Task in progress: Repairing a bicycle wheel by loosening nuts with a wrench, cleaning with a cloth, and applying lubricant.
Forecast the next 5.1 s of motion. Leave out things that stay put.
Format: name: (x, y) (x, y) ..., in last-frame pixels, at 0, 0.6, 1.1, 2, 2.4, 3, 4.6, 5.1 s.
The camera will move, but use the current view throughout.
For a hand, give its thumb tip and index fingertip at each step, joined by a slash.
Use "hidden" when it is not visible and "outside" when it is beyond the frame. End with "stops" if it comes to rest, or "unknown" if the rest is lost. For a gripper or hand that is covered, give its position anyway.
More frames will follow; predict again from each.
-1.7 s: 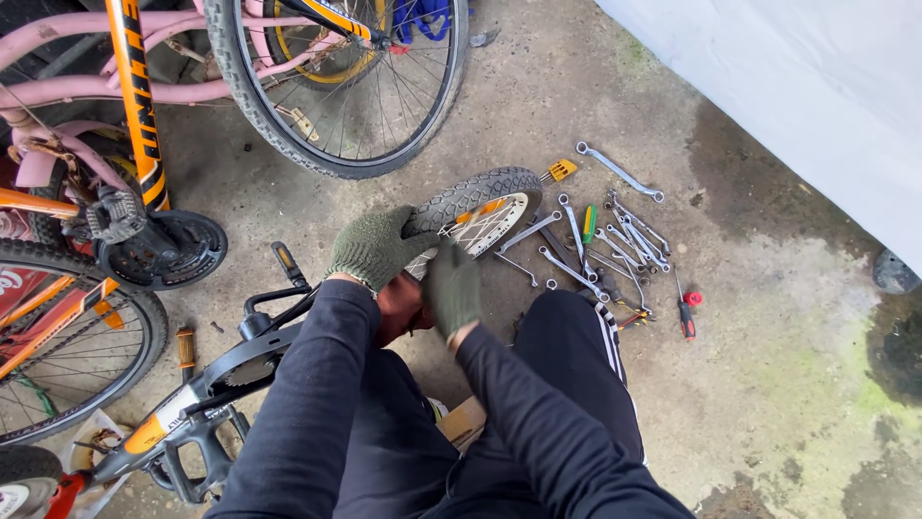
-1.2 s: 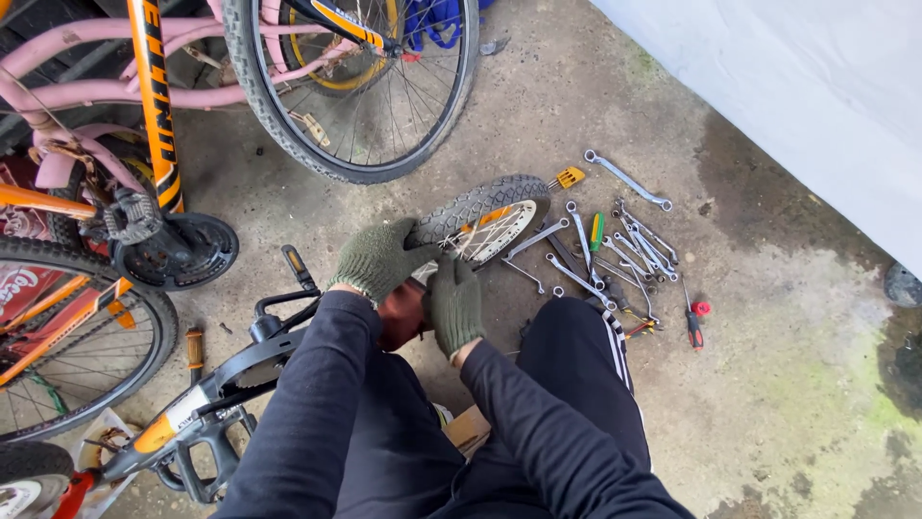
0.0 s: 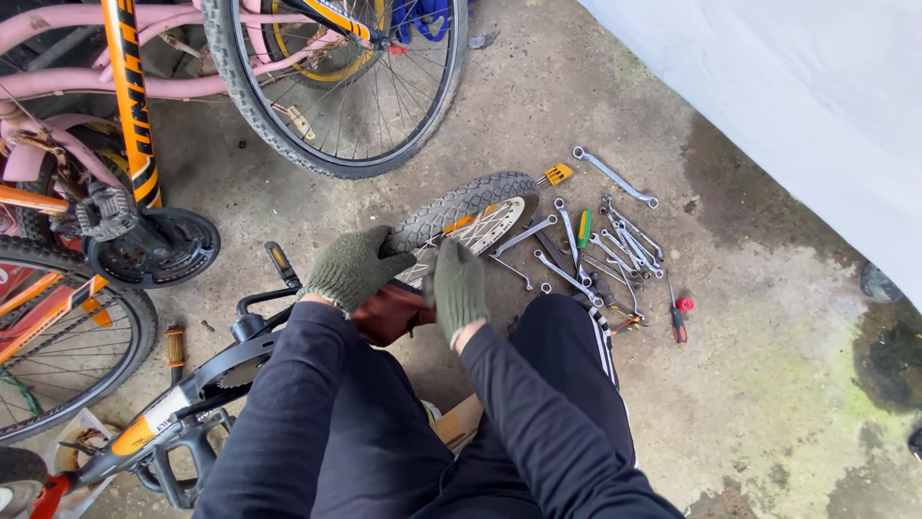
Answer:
small thin wire brush: (441, 239) (458, 230) (471, 224) (479, 221) (476, 224) (469, 228) (443, 243) (447, 241)
left hand: (408, 259)/(389, 240) (403, 263)/(388, 242) (401, 270)/(385, 248) (394, 271)/(378, 256) (394, 270)/(378, 251) (397, 265)/(368, 253) (434, 251)/(404, 238) (432, 250)/(403, 239)
right hand: (460, 230)/(444, 251) (477, 225)/(464, 220) (479, 219)/(475, 219) (499, 218)/(481, 221) (478, 219)/(469, 237) (479, 227)/(467, 240) (453, 253)/(444, 260) (470, 239)/(458, 244)

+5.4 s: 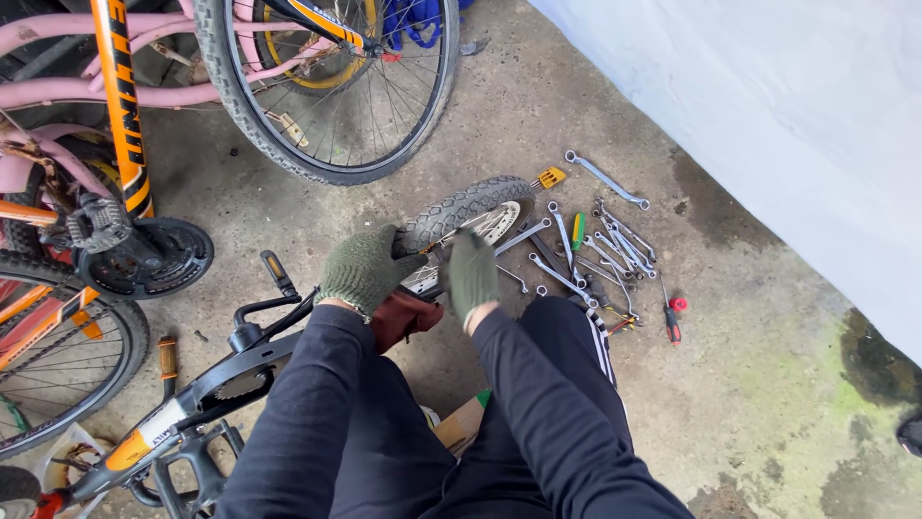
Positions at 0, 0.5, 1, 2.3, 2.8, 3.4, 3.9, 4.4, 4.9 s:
small thin wire brush: (448, 239) (434, 252) (434, 248) (438, 241) (506, 227) (504, 242) (462, 239) (456, 255) (438, 250)
left hand: (423, 263)/(394, 250) (413, 265)/(387, 254) (407, 269)/(383, 256) (393, 276)/(371, 264) (405, 268)/(369, 240) (431, 228)/(403, 228) (434, 235)/(418, 220) stops
right hand: (479, 233)/(468, 245) (440, 256)/(439, 267) (469, 235)/(441, 252) (473, 229)/(457, 235) (509, 240)/(485, 251) (495, 265)/(491, 268) (468, 231)/(457, 240) (459, 255)/(450, 257) (440, 247)/(426, 260)

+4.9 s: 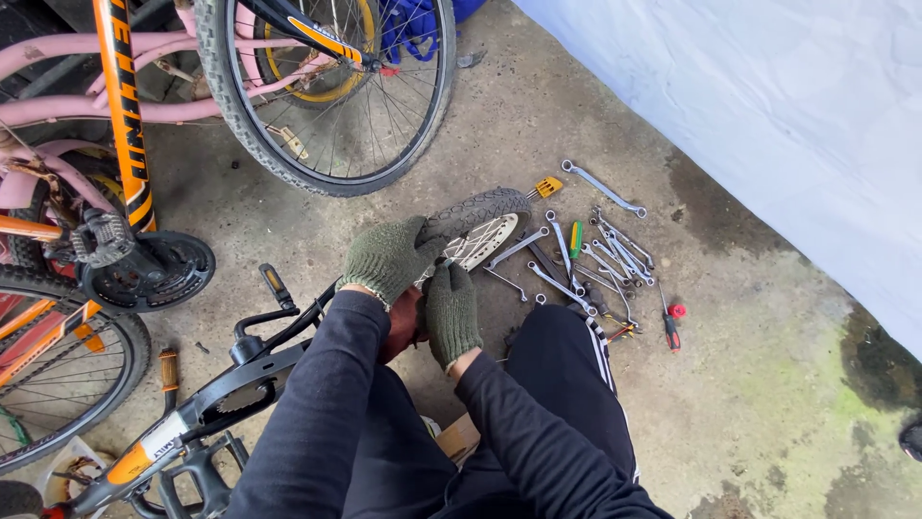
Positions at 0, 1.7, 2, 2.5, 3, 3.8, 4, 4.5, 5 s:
small thin wire brush: (439, 264) (446, 254) (468, 238) (467, 250) (469, 244) (511, 241) (528, 255) (511, 261) (453, 246)
left hand: (438, 248)/(421, 237) (430, 256)/(413, 243) (427, 256)/(412, 245) (413, 277)/(385, 260) (417, 277)/(395, 261) (402, 275)/(381, 256) (409, 270)/(387, 251) (400, 253)/(391, 254) (411, 276)/(378, 275)
right hand: (441, 261)/(428, 273) (482, 245)/(454, 257) (500, 234)/(485, 232) (495, 245)/(478, 243) (489, 242)/(472, 240) (496, 263)/(495, 260) (515, 277)/(512, 274) (500, 268)/(484, 291) (465, 240)/(460, 242)

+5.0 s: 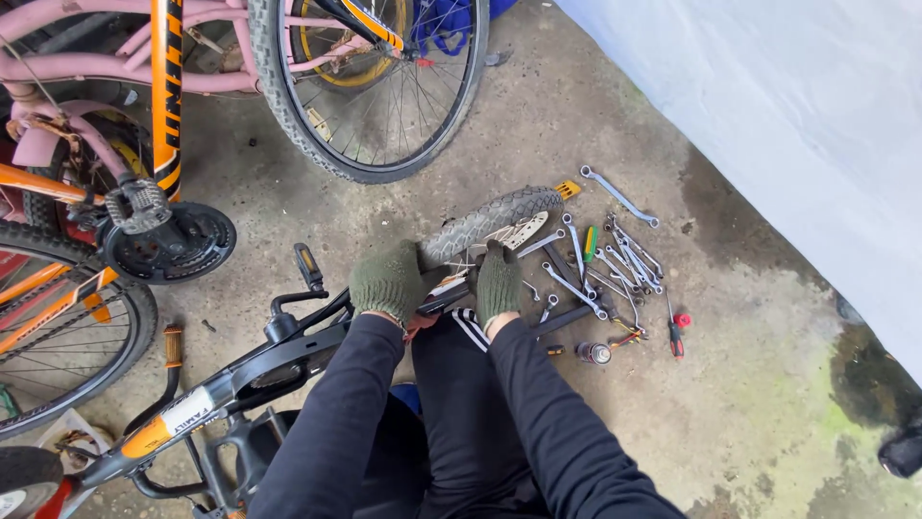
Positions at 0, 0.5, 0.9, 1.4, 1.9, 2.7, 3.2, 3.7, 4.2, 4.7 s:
small bicycle wheel with white rim: (478, 241) (480, 241) (491, 248) (503, 252) (496, 257) (502, 250) (505, 247) stops
small thin wire brush: (483, 248) (479, 251) (500, 239) (492, 251) (487, 257) stops
left hand: (444, 275)/(411, 272) (455, 263)/(420, 236) (476, 246)/(456, 226) (469, 248)/(456, 242) (467, 249)/(456, 238) (472, 240)/(460, 227) (473, 240)/(460, 230) (471, 241)/(458, 227) (479, 242)/(464, 226) (486, 239)/(468, 230)
right hand: (495, 243)/(489, 245) (504, 246)/(488, 252) (492, 247)/(482, 260) (499, 251)/(486, 259) (476, 281)/(477, 271) (491, 261)/(480, 254) (481, 277)/(475, 261) (493, 258)/(477, 259) (484, 266)/(471, 272) (479, 275)/(460, 276)

